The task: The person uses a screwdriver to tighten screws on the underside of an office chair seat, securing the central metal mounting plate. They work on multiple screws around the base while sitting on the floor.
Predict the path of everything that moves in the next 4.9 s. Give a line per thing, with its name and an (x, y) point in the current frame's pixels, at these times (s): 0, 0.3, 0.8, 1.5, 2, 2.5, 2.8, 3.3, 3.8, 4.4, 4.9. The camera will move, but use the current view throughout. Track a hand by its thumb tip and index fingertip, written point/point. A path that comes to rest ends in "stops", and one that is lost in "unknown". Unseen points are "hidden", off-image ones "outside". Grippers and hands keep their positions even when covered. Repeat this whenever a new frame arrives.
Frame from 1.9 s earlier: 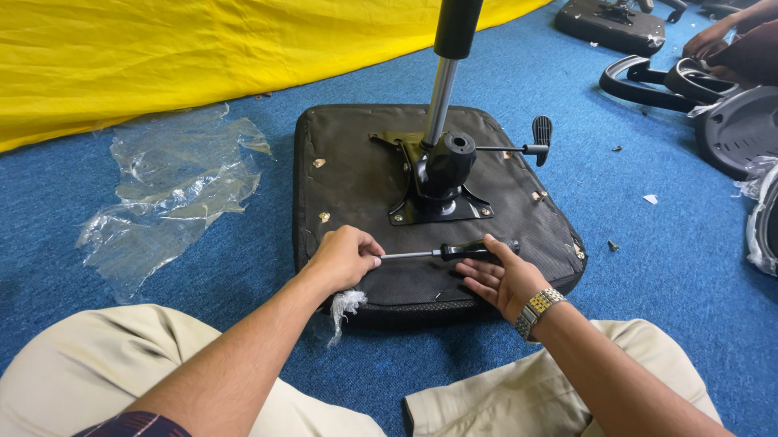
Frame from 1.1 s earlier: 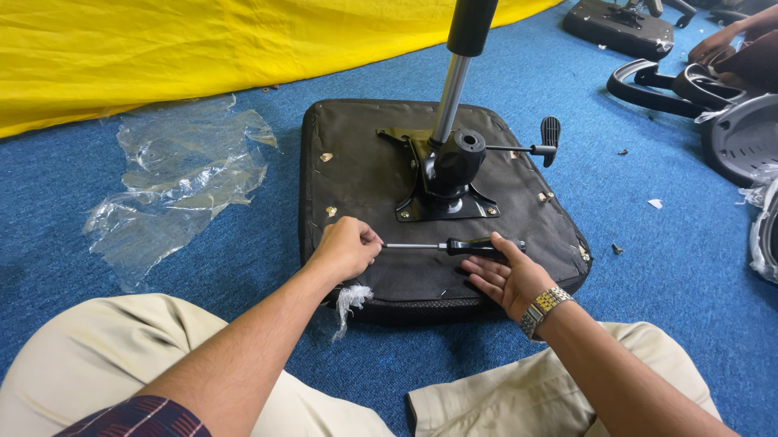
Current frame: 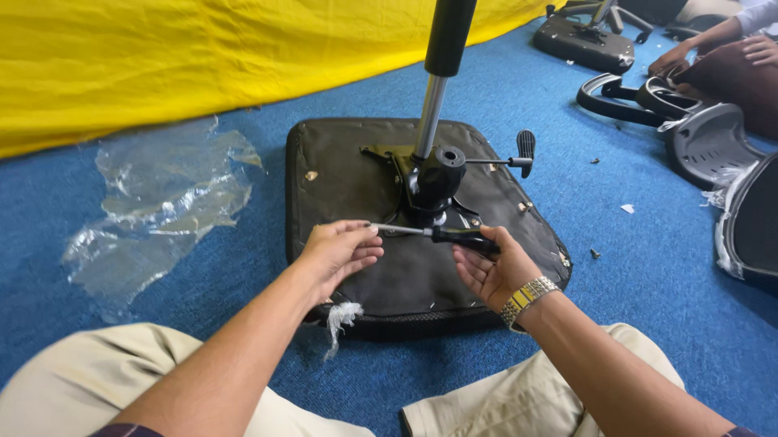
black-handled screwdriver: (442, 234) (435, 236) (432, 234) (431, 243) (444, 253) (447, 260) stops
left hand: (372, 229)/(372, 227) (361, 225)/(367, 230) (366, 243)/(366, 245) (367, 258)/(362, 257) (307, 246)/(294, 227) (338, 279)/(299, 254) (334, 294)/(282, 234) (332, 290)/(279, 238) (332, 283)/(283, 238) (330, 280)/(288, 252) (349, 272)/(282, 237)
right hand: (484, 228)/(468, 240) (479, 227)/(468, 235) (468, 218)/(462, 229) (464, 225)/(459, 235) (484, 241)/(479, 250) (485, 248)/(476, 258) stops

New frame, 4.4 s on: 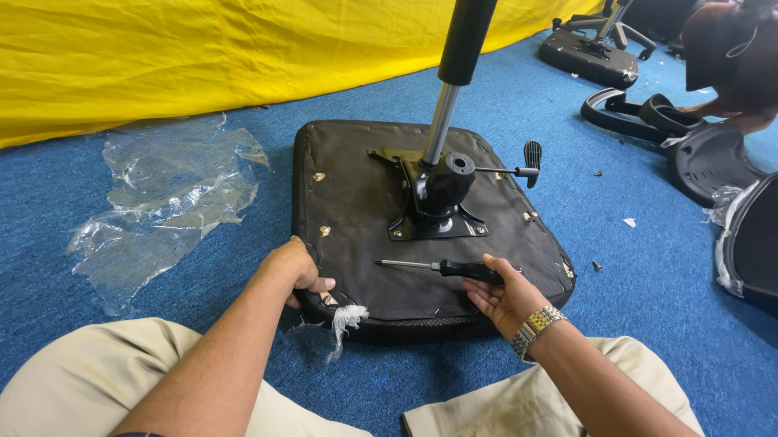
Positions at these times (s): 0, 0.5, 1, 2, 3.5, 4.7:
black-handled screwdriver: (450, 268) (448, 269) (449, 269) (446, 235) (323, 240) (336, 234)
left hand: (334, 284)/(292, 254) (353, 277)/(286, 238) (359, 283)/(288, 235) (306, 262)/(289, 260) (337, 287)/(341, 287) (323, 302)/(327, 287)
right hand: (488, 257)/(479, 267) (486, 258)/(477, 268) (488, 258)/(479, 267) (473, 216)/(477, 215) (297, 217)/(321, 168) (327, 194)/(340, 150)

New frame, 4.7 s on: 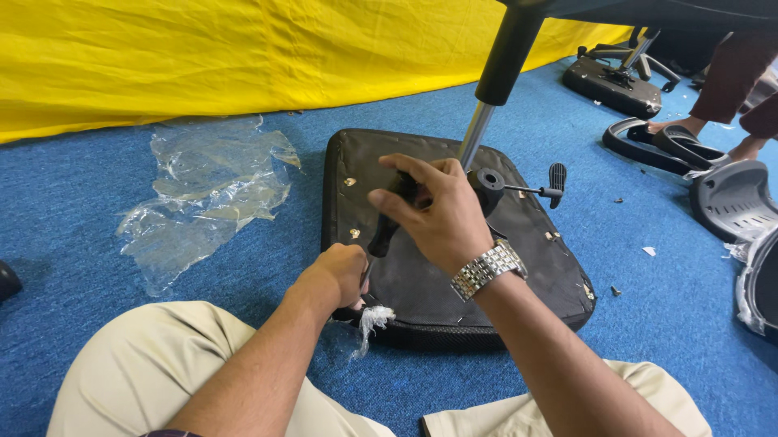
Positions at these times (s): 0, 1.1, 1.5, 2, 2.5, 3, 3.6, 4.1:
right hand: (378, 200)/(391, 160) (388, 206)/(396, 172) (377, 211)/(378, 165) (392, 196)/(397, 167) (403, 204)/(416, 174) (384, 198)/(391, 149) (380, 196)/(396, 165) (393, 196)/(393, 153)

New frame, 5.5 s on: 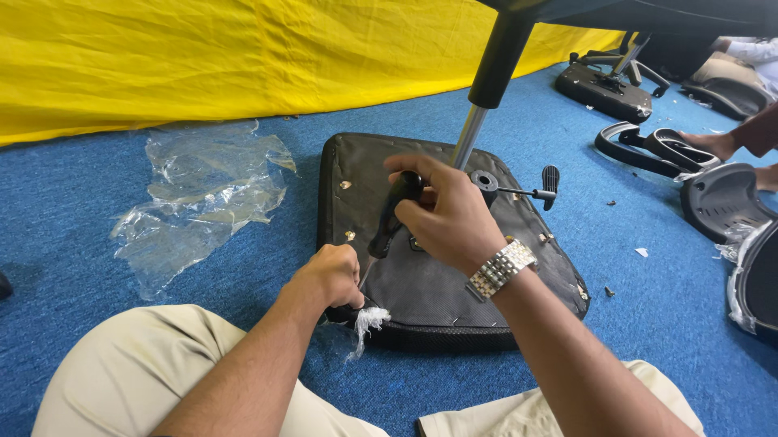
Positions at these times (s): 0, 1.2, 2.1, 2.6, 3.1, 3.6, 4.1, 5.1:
right hand: (391, 203)/(385, 162) (374, 207)/(389, 159) (378, 198)/(385, 152) (391, 193)/(393, 161) (367, 192)/(381, 163) (381, 183)/(376, 156) (387, 190)/(389, 145) (380, 181)/(386, 155)

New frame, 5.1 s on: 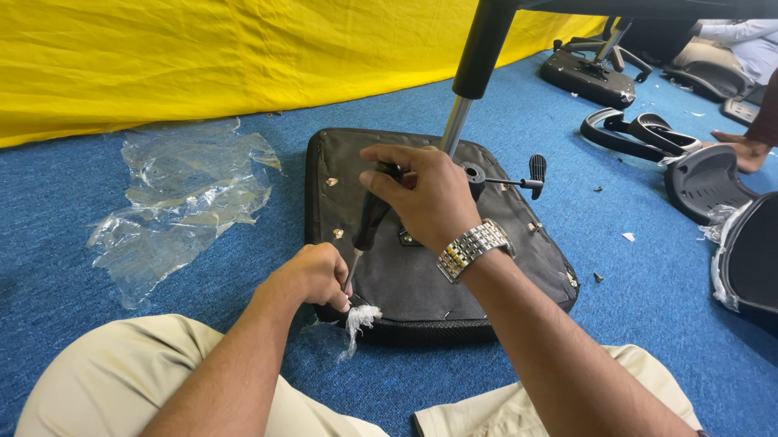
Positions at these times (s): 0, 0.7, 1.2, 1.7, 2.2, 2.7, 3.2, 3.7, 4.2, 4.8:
right hand: (361, 178)/(366, 150) (361, 188)/(377, 160) (358, 188)/(355, 147) (364, 174)/(365, 135) (355, 182)/(374, 149) (363, 183)/(370, 149) (371, 187)/(377, 156) (354, 195)/(372, 156) (363, 181)/(375, 155) (371, 185)/(373, 157)

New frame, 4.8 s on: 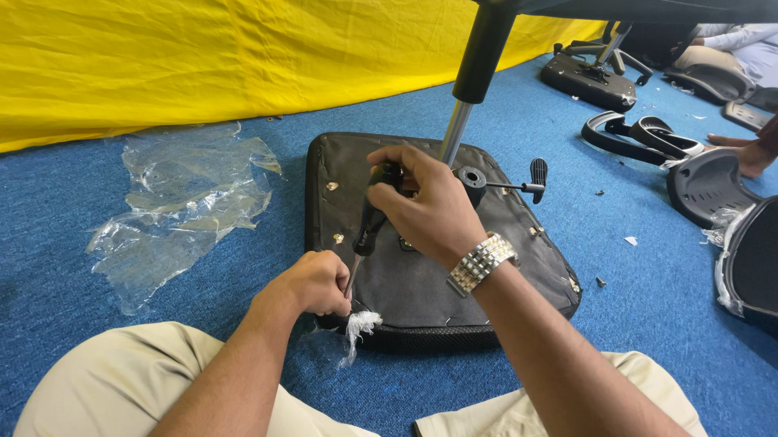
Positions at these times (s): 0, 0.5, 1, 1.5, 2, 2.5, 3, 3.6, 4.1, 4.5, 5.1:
right hand: (374, 191)/(376, 163) (365, 189)/(386, 165) (357, 194)/(374, 168) (358, 201)/(362, 162) (365, 201)/(353, 148) (349, 202)/(359, 157) (346, 199)/(366, 167) (365, 201)/(362, 161) (348, 204)/(356, 164) (355, 207)/(365, 157) (350, 202)/(365, 165)

